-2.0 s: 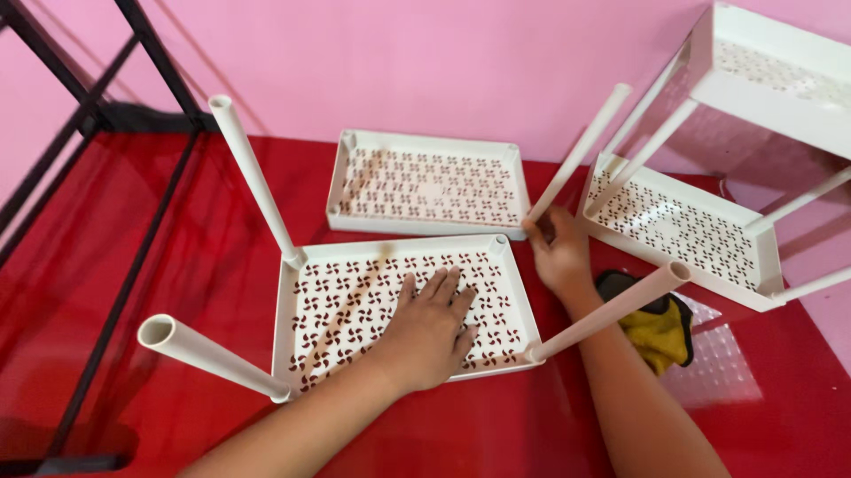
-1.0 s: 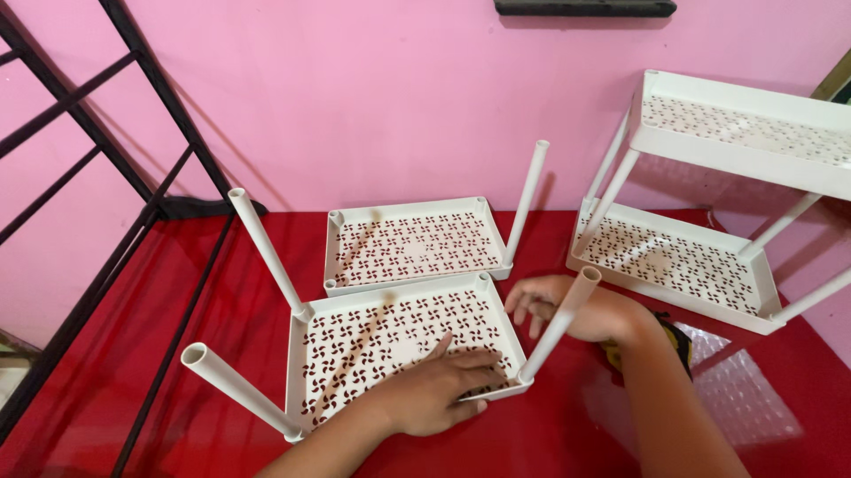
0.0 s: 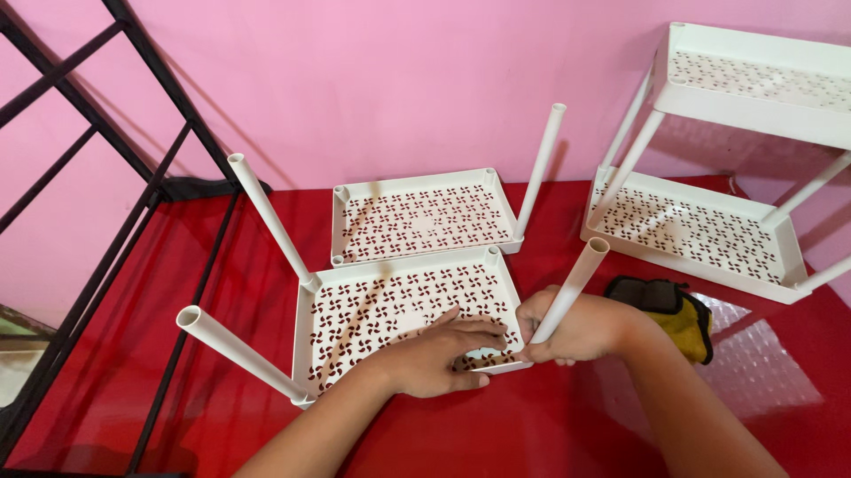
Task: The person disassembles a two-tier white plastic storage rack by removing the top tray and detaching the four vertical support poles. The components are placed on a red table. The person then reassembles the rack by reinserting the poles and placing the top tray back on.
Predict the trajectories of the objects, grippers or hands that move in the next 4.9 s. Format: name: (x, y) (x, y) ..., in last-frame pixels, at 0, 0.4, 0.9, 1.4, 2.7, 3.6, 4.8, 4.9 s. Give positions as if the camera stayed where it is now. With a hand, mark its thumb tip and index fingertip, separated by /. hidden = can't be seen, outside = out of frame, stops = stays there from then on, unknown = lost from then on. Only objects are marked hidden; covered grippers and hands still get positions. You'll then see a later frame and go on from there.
white plastic pole: (568, 293) (567, 291) (570, 294) (574, 297) (570, 298) (571, 305) (575, 315) (574, 314)
left hand: (484, 386)/(505, 349) (481, 383)/(501, 362) (484, 386)/(509, 361) (479, 386)/(497, 371) (482, 391)/(509, 360) (486, 395)/(514, 367) stops
right hand: (527, 361)/(535, 350) (524, 360)/(532, 348) (603, 275)/(557, 279) (594, 265)/(566, 292) (528, 327)/(528, 330) (525, 324)/(526, 333) (524, 361)/(544, 375) (525, 362)/(546, 377)

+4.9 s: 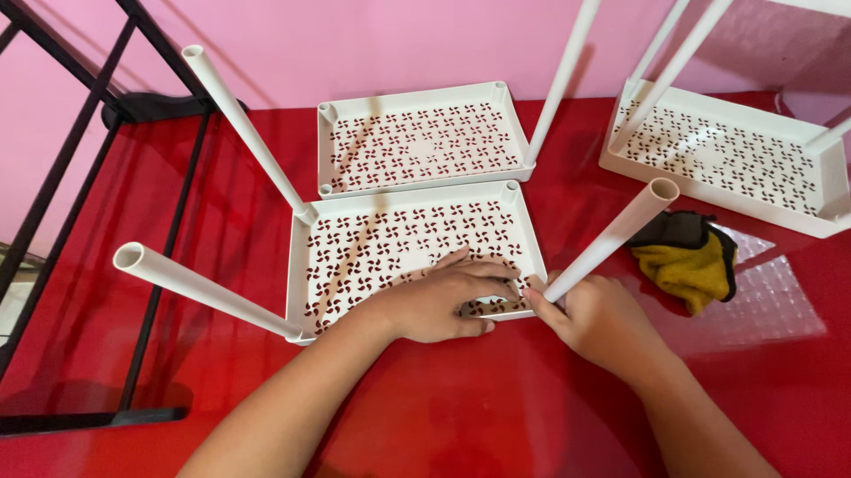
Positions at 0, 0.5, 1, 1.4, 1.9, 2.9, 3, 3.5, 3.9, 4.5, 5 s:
white plastic pole: (605, 243) (606, 247) (606, 252) (607, 255) (598, 248) (605, 245) (606, 247) (618, 250) (611, 222) (613, 222) (617, 219)
left hand: (488, 333)/(519, 305) (488, 335)/(520, 306) (486, 338)/(518, 310) (484, 340)/(517, 310) (487, 334)/(518, 303) (489, 332)/(521, 303) (490, 334)/(522, 293) (486, 337)/(520, 286) (492, 320)/(516, 277) (493, 319)/(516, 281) (494, 319)/(517, 284)
right hand: (532, 294)/(552, 310) (531, 304)/(539, 297) (535, 308)/(547, 307) (537, 313)/(545, 308) (523, 298)/(542, 300) (531, 300)/(540, 300) (530, 302)/(537, 299) (532, 308)/(535, 298) (535, 289)/(552, 293) (538, 293)/(545, 273) (544, 290)/(543, 270)

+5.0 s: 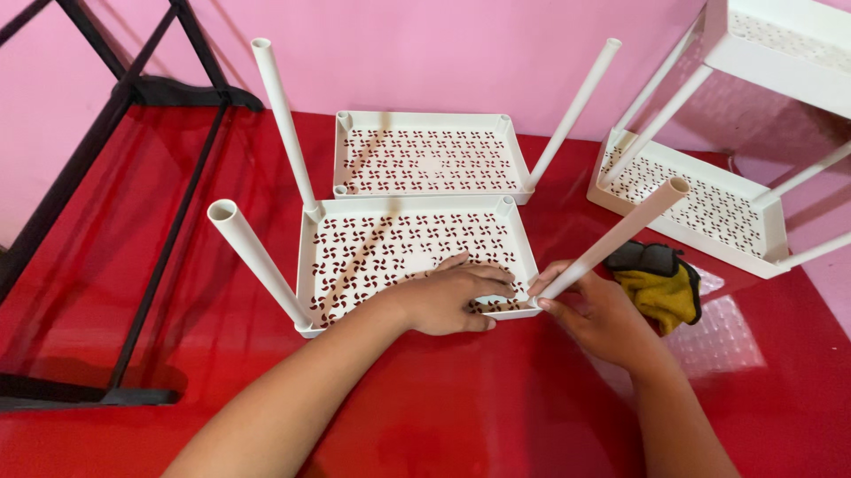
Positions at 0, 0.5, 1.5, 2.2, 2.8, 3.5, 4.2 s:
white plastic pole: (609, 243) (610, 241) (610, 248) (617, 256) (577, 207) (483, 176) (503, 42)
left hand: (490, 329)/(513, 298) (489, 330)/(513, 300) (492, 334)/(518, 302) (491, 334)/(516, 304) (510, 329)/(520, 278) (499, 250)/(498, 240) (511, 109)/(502, 96)
right hand: (539, 304)/(538, 286) (539, 306)/(543, 289) (544, 312)/(548, 299) (544, 316)/(544, 301) (529, 316)/(528, 296) (515, 268)/(510, 236) (519, 217)/(516, 190)

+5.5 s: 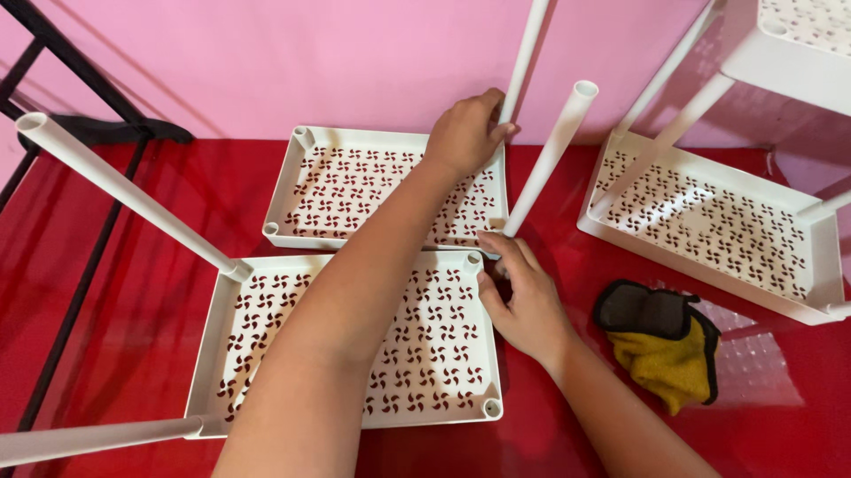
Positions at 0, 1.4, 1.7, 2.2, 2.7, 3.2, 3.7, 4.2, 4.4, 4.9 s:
white plastic pole: (523, 60) (428, 169) (409, 192) stops
white plastic pole: (548, 159) (548, 159) (548, 159) (569, 160) (567, 150) (559, 141) (547, 132) (416, 231) (383, 215) (383, 215)
left hand: (512, 130)/(499, 110) (372, 179)/(373, 149) (506, 220)/(507, 182) (533, 240)/(525, 223) (537, 234)/(525, 217) (538, 228)/(523, 212) (535, 214)/(519, 202) (347, 200)/(358, 166) (360, 235)/(346, 172) (226, 445)/(175, 467)
right hand: (480, 278)/(482, 236) (480, 272)/(488, 234) (514, 257)/(525, 242) (524, 258)/(543, 219) (525, 256)/(540, 220) (523, 257)/(537, 214) (517, 263)/(541, 201) (509, 261)/(507, 232) (508, 263)/(503, 233) (487, 277)/(482, 251)

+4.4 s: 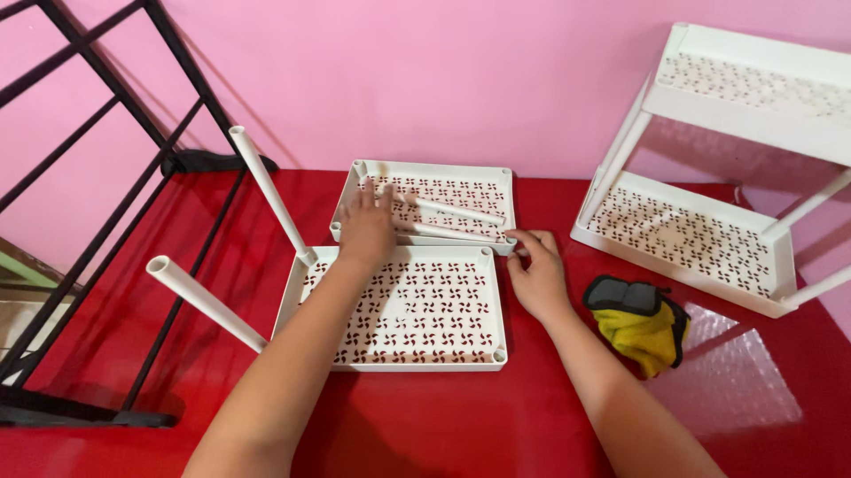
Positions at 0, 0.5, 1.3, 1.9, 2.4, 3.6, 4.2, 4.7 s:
white plastic pole: (213, 308) (213, 308) (213, 308) (213, 308) (259, 295) (275, 282) (280, 287) (287, 277)
left hand: (396, 233)/(388, 185) (313, 328)/(291, 322) (320, 338)/(317, 322) (325, 332)/(319, 319) (328, 333)/(322, 321) (331, 328)/(313, 322) (324, 332)/(320, 325) (330, 328)/(312, 323)
right hand: (513, 255)/(509, 231) (495, 263)/(491, 243) (521, 269)/(515, 240) (388, 362)/(373, 336) (392, 356)/(383, 337) (390, 357)/(382, 338) stops

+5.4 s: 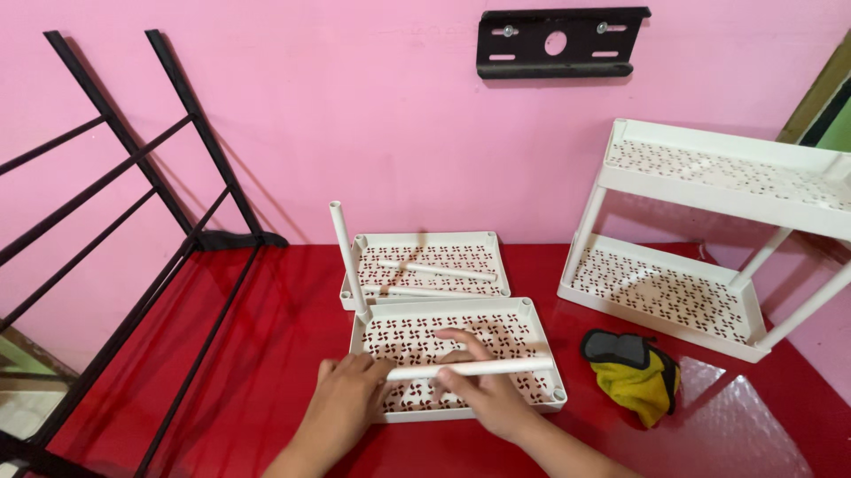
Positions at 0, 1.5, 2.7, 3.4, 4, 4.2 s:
white plastic pole: (465, 369) (513, 296) (442, 253) stops
white plastic pole: (350, 259) (350, 259) (338, 280) (338, 263) (397, 273) (407, 283)
white perforated plastic tray: (455, 357) (455, 357) (452, 389) stops
left hand: (388, 385)/(391, 367) (353, 357)/(344, 306) (359, 334)/(344, 337) (368, 325)/(345, 330) (351, 311)/(350, 293) (353, 301)/(350, 268)
right hand: (438, 374)/(431, 346) (526, 294)/(526, 282) (496, 346)/(495, 307) stops

